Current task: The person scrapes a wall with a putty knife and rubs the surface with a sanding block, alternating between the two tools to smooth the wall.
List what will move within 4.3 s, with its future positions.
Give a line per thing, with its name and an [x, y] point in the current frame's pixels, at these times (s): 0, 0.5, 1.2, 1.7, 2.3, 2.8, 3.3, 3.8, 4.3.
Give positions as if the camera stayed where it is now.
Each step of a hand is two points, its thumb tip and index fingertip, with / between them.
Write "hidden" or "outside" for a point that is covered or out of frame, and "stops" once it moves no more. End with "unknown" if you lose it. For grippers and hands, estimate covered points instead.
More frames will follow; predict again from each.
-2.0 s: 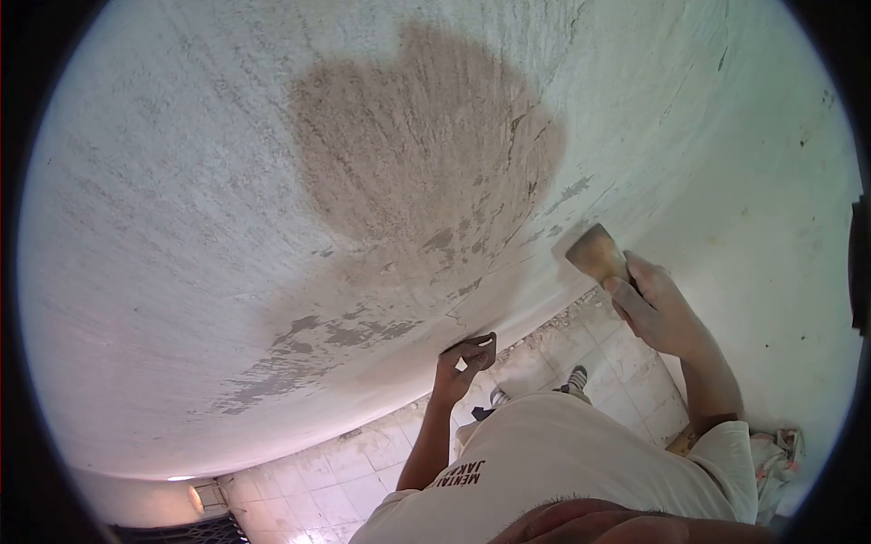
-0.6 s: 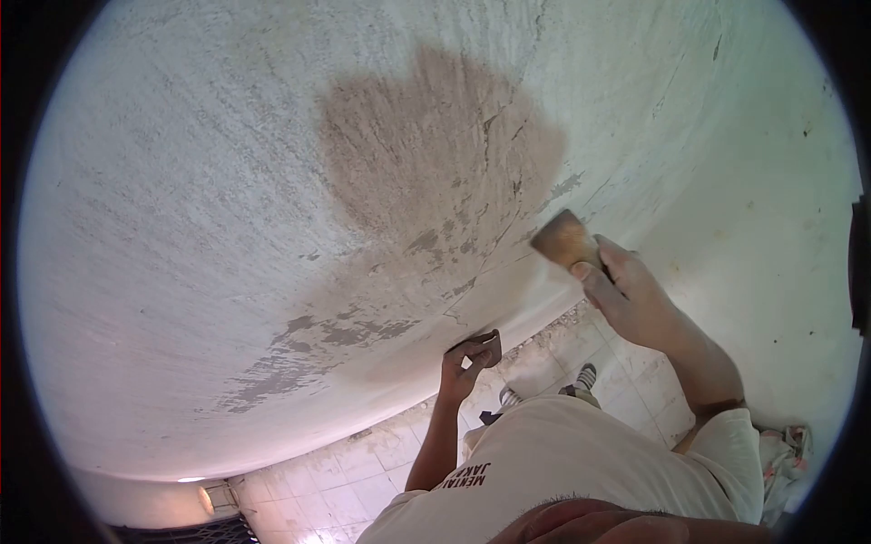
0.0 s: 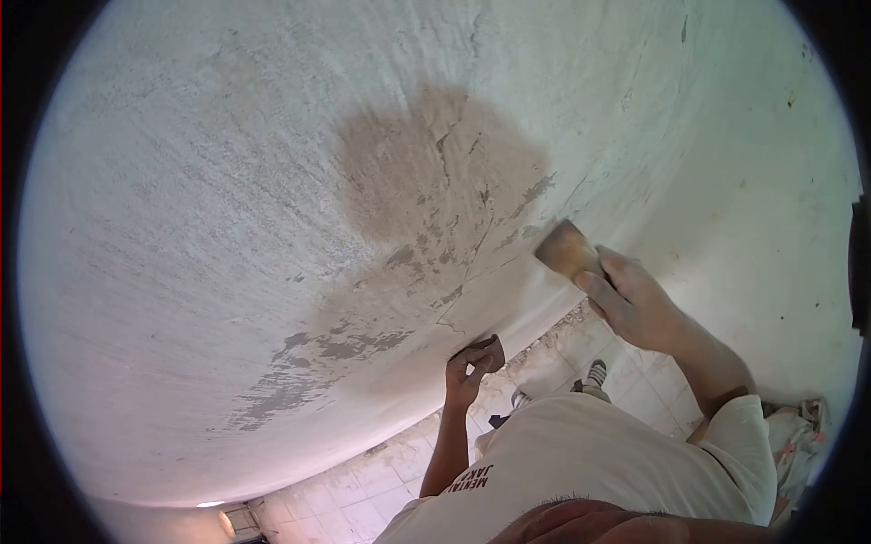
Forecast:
putty knife with rusty blade: [589, 275] [580, 276] [588, 286] [576, 272] [573, 269] [598, 280] [570, 269] [595, 283] [562, 276]
folded piece of sandpaper: [487, 355] [488, 357] [489, 360] [490, 366] [491, 375] [491, 378] [494, 382] [484, 383] [490, 375]
left hand: [489, 359]/[489, 354] [488, 362]/[490, 354] [488, 364]/[490, 358] [488, 368]/[490, 364] [490, 379]/[493, 375] [490, 381]/[492, 375] [493, 385]/[495, 379] [481, 387]/[482, 379] [491, 378]/[493, 371]
right hand: [580, 272]/[590, 284] [571, 275]/[584, 289] [576, 283]/[592, 297] [563, 270]/[579, 281] [569, 268]/[580, 280] [586, 274]/[592, 287] [568, 271]/[580, 280] [581, 278]/[594, 290] [556, 270]/[571, 281]

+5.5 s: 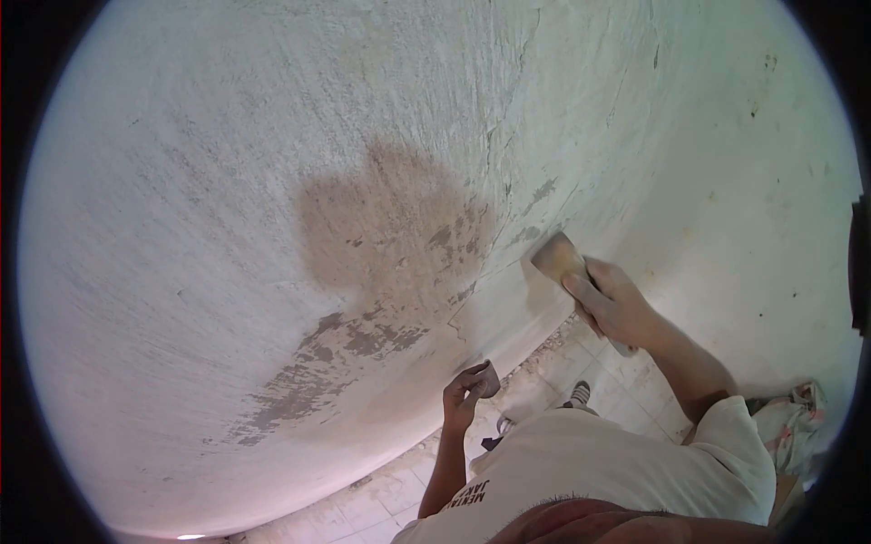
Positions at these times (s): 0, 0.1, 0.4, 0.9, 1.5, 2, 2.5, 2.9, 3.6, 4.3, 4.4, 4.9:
putty knife with rusty blade: [578, 286] [569, 271] [565, 274] [572, 294] [562, 371] [602, 353] [619, 321] [678, 252] [638, 246] [661, 259] [643, 255] [662, 254]
folded piece of sandpaper: [485, 381] [489, 384] [495, 390] [503, 391] [531, 415] [556, 397] [587, 397] [576, 395] [528, 403] stops
left hand: [485, 384]/[486, 380] [487, 389]/[489, 383] [495, 393]/[497, 389] [502, 393]/[505, 388] [524, 381]/[529, 387] [543, 363]/[545, 361] [581, 366]/[580, 368] [542, 372]/[552, 375] [481, 411]/[504, 407] stops
right hand: [566, 274]/[568, 293] [555, 258]/[559, 277] [553, 262]/[557, 282] [564, 280]/[564, 298] [560, 374]/[552, 364] [622, 362]/[601, 356] [666, 318]/[637, 295] [692, 271]/[678, 254] [661, 288]/[655, 254] [699, 287]/[697, 267] [659, 284]/[655, 260] [690, 275]/[683, 271]

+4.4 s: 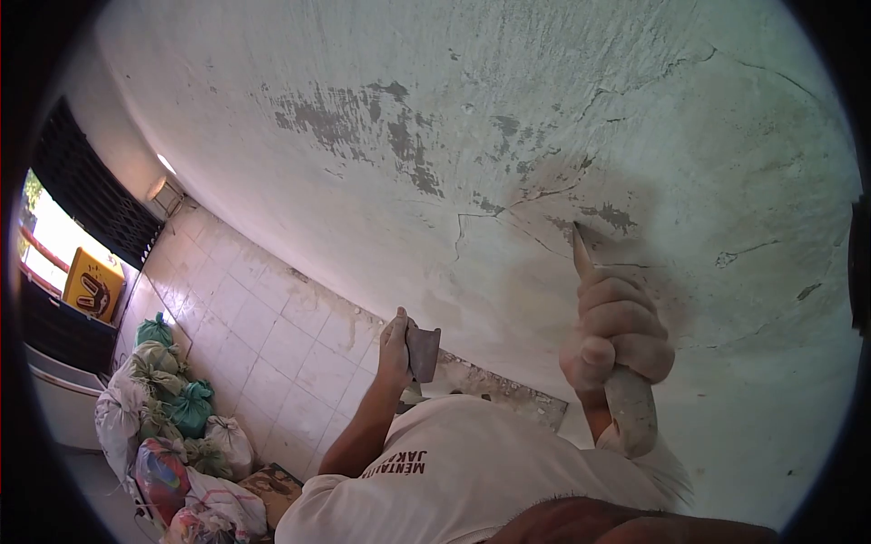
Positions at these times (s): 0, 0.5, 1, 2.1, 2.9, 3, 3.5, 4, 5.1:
putty knife with rusty blade: [606, 320] [620, 354] [615, 336] [620, 335] [590, 399] [589, 401] [553, 400] [552, 394] [541, 307]
folded piece of sandpaper: [422, 352] [420, 354] [421, 356] [432, 359] [537, 206] [539, 222] [499, 280] [468, 321] [465, 320]
left hand: [399, 309]/[410, 331] [400, 313]/[410, 330] [399, 314]/[408, 334] [422, 321]/[423, 335] [586, 257]/[569, 214] [584, 276]/[570, 223] [496, 304]/[509, 300] [459, 314]/[472, 314] [457, 305]/[470, 311]
right hand: [583, 356]/[608, 343] [611, 397]/[614, 401] [571, 370]/[617, 373] [584, 338]/[616, 345] [566, 384]/[577, 395] [565, 386]/[576, 397] [551, 393]/[557, 390] [586, 417]/[584, 391] [544, 308]/[524, 310]

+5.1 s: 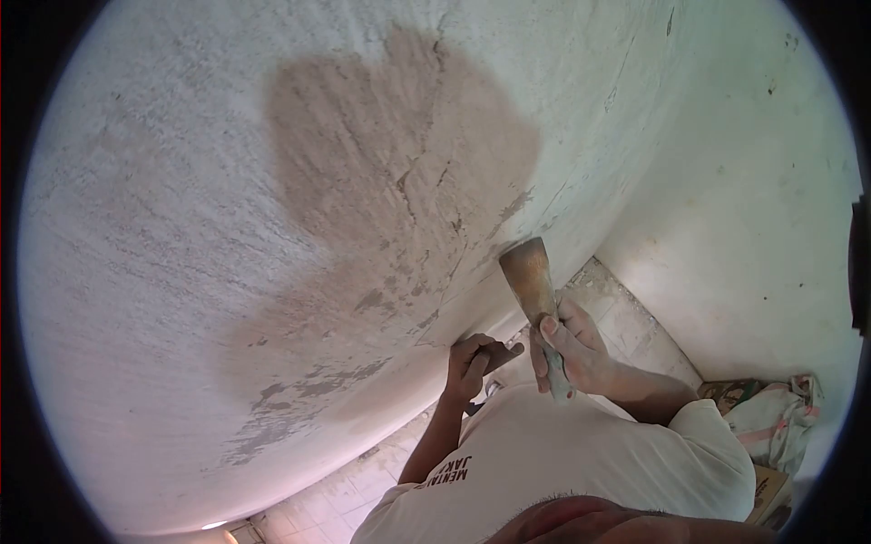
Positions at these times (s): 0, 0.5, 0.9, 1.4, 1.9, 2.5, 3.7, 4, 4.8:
putty knife with rusty blade: [542, 313] [544, 311] [548, 322] [545, 316] [546, 320] [549, 319] [548, 312] [546, 325] [550, 335]
folded piece of sandpaper: [498, 356] [497, 363] [496, 363] [495, 364] [495, 364] [494, 364] [490, 369] [492, 370] [491, 379]
left hand: [481, 358]/[492, 348] [482, 362]/[494, 352] [482, 362]/[494, 352] [482, 362]/[494, 353] [481, 363]/[493, 353] [480, 366]/[492, 358] [478, 369]/[489, 359] [478, 371]/[489, 360] [475, 378]/[487, 370]

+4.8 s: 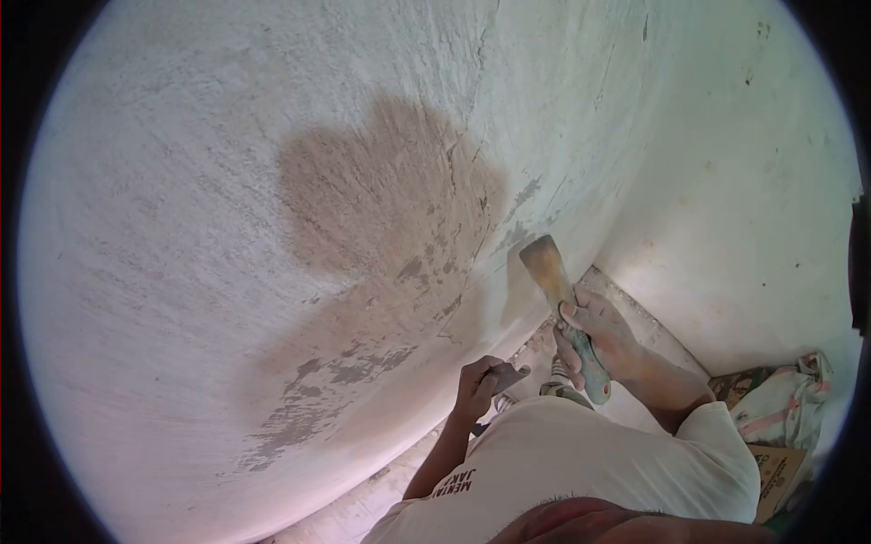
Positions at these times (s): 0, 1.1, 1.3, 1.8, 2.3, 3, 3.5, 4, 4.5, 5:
putty knife with rusty blade: [566, 310] [564, 289] [553, 288] [558, 304] [569, 305] [560, 291] [562, 304] [575, 304] [564, 284] [568, 290]
right hand: [566, 295]/[554, 315] [567, 277]/[554, 302] [557, 282]/[544, 301] [557, 283]/[540, 299] [566, 288]/[551, 304] [563, 278]/[549, 298] [562, 283]/[552, 304] [573, 284]/[562, 307] [568, 266]/[561, 292] [568, 270]/[558, 294]

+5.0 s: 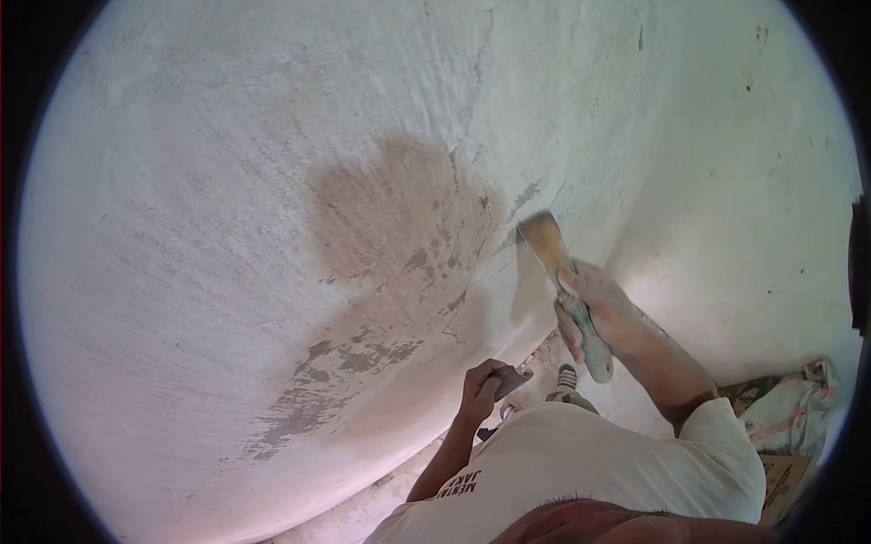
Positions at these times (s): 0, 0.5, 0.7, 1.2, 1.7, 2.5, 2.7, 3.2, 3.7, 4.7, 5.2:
putty knife with rusty blade: [566, 288] [581, 300] [576, 287] [555, 317] [564, 341] [616, 295] [619, 328] [581, 333] [564, 305] [566, 309] [572, 308]
folded piece of sandpaper: [508, 381] [513, 380] [514, 381] [510, 400] [533, 380] [577, 369] hidden hidden hidden hidden hidden
left hand: [494, 382]/[505, 373] [500, 380]/[510, 371] [500, 384]/[510, 374] [502, 370]/[516, 399] [531, 346]/[538, 361] [564, 348]/[580, 352] [561, 365]/[564, 356] [572, 374]/[565, 368] [571, 377]/[557, 364] [567, 373]/[553, 359] [566, 371]/[553, 358]
right hand: [566, 269]/[557, 293] [577, 277]/[566, 298] [578, 266]/[567, 291] [550, 302]/[550, 319] [565, 355]/[554, 344] [625, 328]/[618, 307] [630, 373]/[632, 363] [636, 387]/[597, 366] [624, 374]/[574, 342] [621, 377]/[579, 348] [632, 377]/[584, 349]

